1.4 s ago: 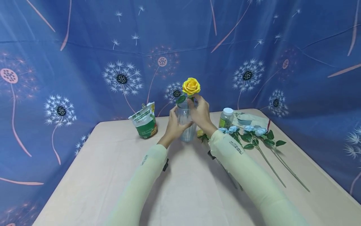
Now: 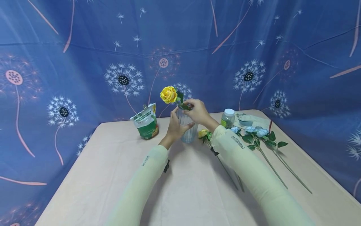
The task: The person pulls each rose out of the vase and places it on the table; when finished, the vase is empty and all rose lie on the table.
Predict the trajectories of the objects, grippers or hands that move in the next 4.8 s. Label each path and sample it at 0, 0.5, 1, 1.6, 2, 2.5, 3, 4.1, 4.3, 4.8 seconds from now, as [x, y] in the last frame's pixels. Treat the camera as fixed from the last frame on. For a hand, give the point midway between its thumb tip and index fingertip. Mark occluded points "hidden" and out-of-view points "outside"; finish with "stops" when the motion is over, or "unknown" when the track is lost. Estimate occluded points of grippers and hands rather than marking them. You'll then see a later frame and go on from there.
yellow rose with green stem: [171, 96] [178, 98] [196, 82] [220, 62] [229, 56] [220, 89] [210, 118] [202, 147] stops
right hand: [184, 108] [186, 108] [194, 96] [206, 85] [214, 90] [218, 118] [219, 148] [215, 169] stops

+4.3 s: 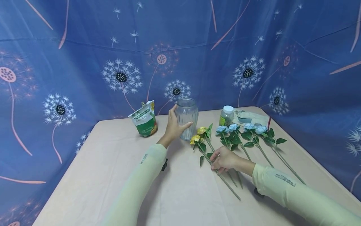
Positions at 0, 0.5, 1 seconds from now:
right hand: [214, 166] [215, 165] [213, 149]

